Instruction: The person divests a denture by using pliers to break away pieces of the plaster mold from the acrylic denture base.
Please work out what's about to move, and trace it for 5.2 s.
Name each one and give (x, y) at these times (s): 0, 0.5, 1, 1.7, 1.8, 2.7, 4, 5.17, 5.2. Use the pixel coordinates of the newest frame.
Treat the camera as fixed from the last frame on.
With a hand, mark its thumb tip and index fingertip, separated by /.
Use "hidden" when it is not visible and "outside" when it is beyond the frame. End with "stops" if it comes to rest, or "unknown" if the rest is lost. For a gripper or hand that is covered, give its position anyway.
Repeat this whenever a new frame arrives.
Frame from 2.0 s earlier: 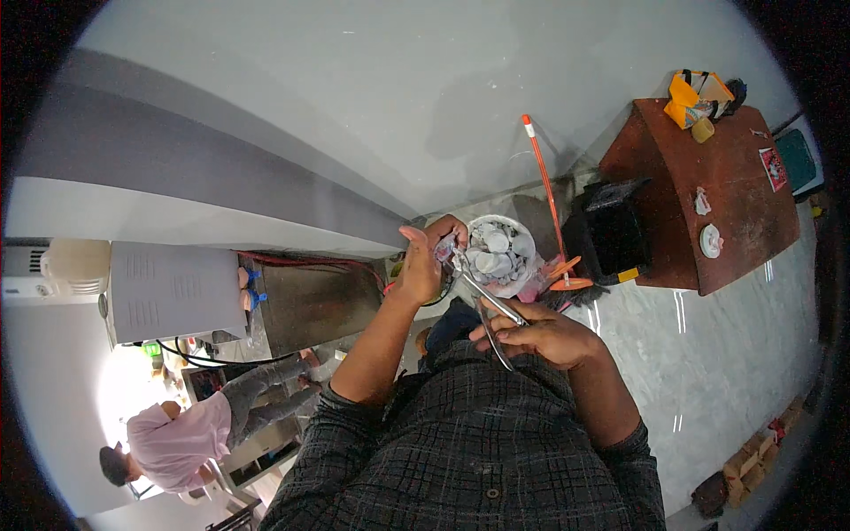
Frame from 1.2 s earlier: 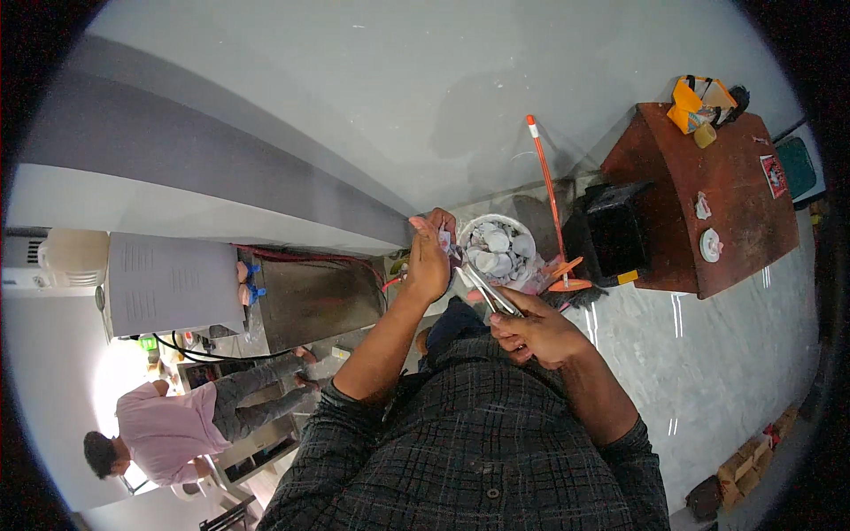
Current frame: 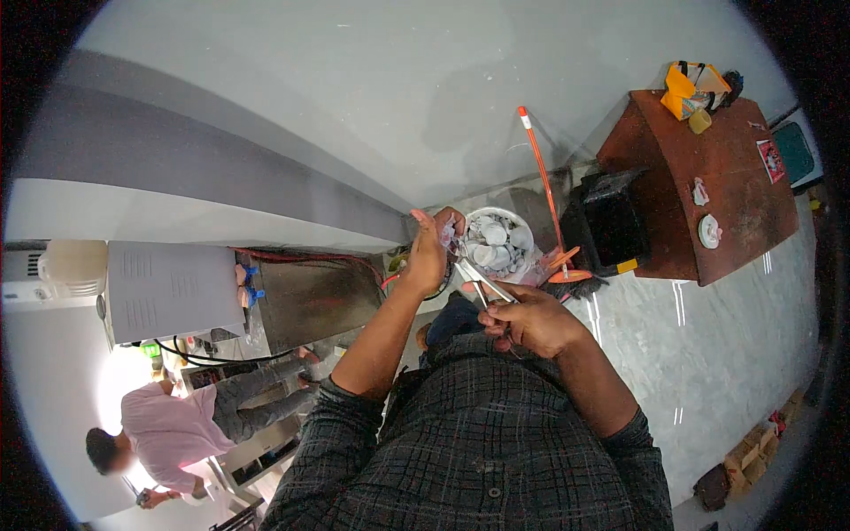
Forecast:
left hand: (416, 207)/(458, 236) (406, 199)/(459, 229) (420, 194)/(461, 227) (413, 192)/(466, 226) (413, 192)/(465, 223) (431, 198)/(464, 224) (441, 203)/(461, 236) stops
right hand: (489, 312)/(472, 293) (488, 309)/(473, 295) (512, 311)/(500, 276) (505, 306)/(493, 270) (504, 305)/(494, 269) (498, 298)/(475, 282) (498, 312)/(483, 291) (507, 308)/(486, 285) (507, 308)/(486, 285)

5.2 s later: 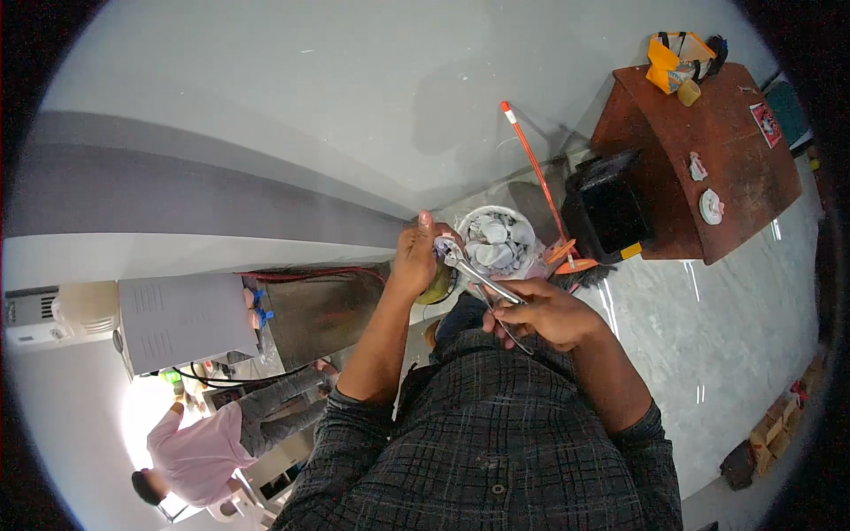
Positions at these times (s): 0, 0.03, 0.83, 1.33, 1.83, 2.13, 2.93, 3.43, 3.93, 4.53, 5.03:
metal pliers: (483, 283) (484, 283) (484, 272) (488, 274) (500, 273) (500, 281) (503, 281) (507, 281) (510, 273) (511, 217) (513, 213)
pink acrylic denture with plaster: (444, 247) (444, 247) (447, 235) (445, 241) (457, 233) (454, 240) (455, 242) (449, 235) (443, 220) (482, 280) (475, 263)
left hand: (421, 209)/(458, 247) (423, 210)/(458, 247) (421, 199)/(454, 232) (412, 208)/(454, 231) (449, 223)/(460, 221) (444, 233)/(459, 229) (437, 228)/(459, 245) (435, 219)/(451, 240) (438, 217)/(449, 221) (469, 254)/(470, 278) (452, 250)/(467, 266)
right hand: (497, 313)/(476, 290) (497, 312)/(476, 290) (502, 309)/(476, 281) (507, 313)/(483, 283) (516, 310)/(492, 279) (529, 316)/(493, 297) (526, 318)/(497, 289) (525, 316)/(505, 285) (516, 304)/(499, 273) (488, 271)/(495, 239) (491, 246)/(493, 232)

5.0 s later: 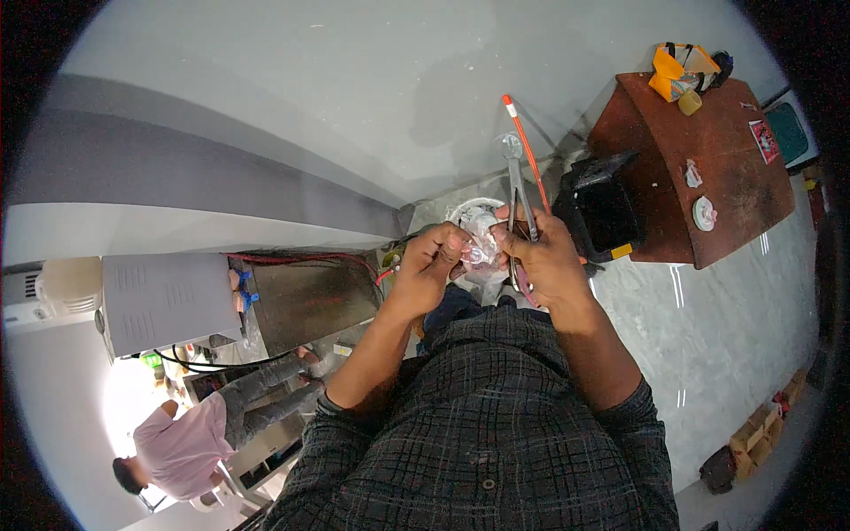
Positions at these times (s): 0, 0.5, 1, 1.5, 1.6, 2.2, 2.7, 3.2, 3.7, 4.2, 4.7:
metal pliers: (518, 202) (512, 199) (497, 204) (515, 202) (519, 201) (512, 200) (517, 202) (501, 210) (510, 218) (506, 259) (492, 270)
pink acrylic denture with plaster: (477, 250) (447, 231) (460, 233) (478, 227) (478, 228) (484, 238) (480, 229) (470, 227) (449, 220) (429, 207) (442, 203)
left hand: (455, 234)/(467, 252) (428, 215)/(444, 231) (449, 225)/(459, 228) (465, 226)/(474, 219) (463, 228)/(471, 227) (466, 235)/(475, 241) (473, 235)/(476, 225) (467, 228)/(469, 220) (442, 218)/(451, 210) (423, 210)/(427, 188) (435, 218)/(434, 188)
right hand: (494, 233)/(496, 219) (488, 223)/(493, 211) (476, 234)/(477, 221) (491, 228)/(495, 214) (494, 226)/(498, 212) (496, 231)/(492, 217) (493, 230)/(494, 220) (483, 240)/(486, 237) (496, 235)/(490, 213) (512, 292)/(501, 250) (514, 316)/(489, 278)

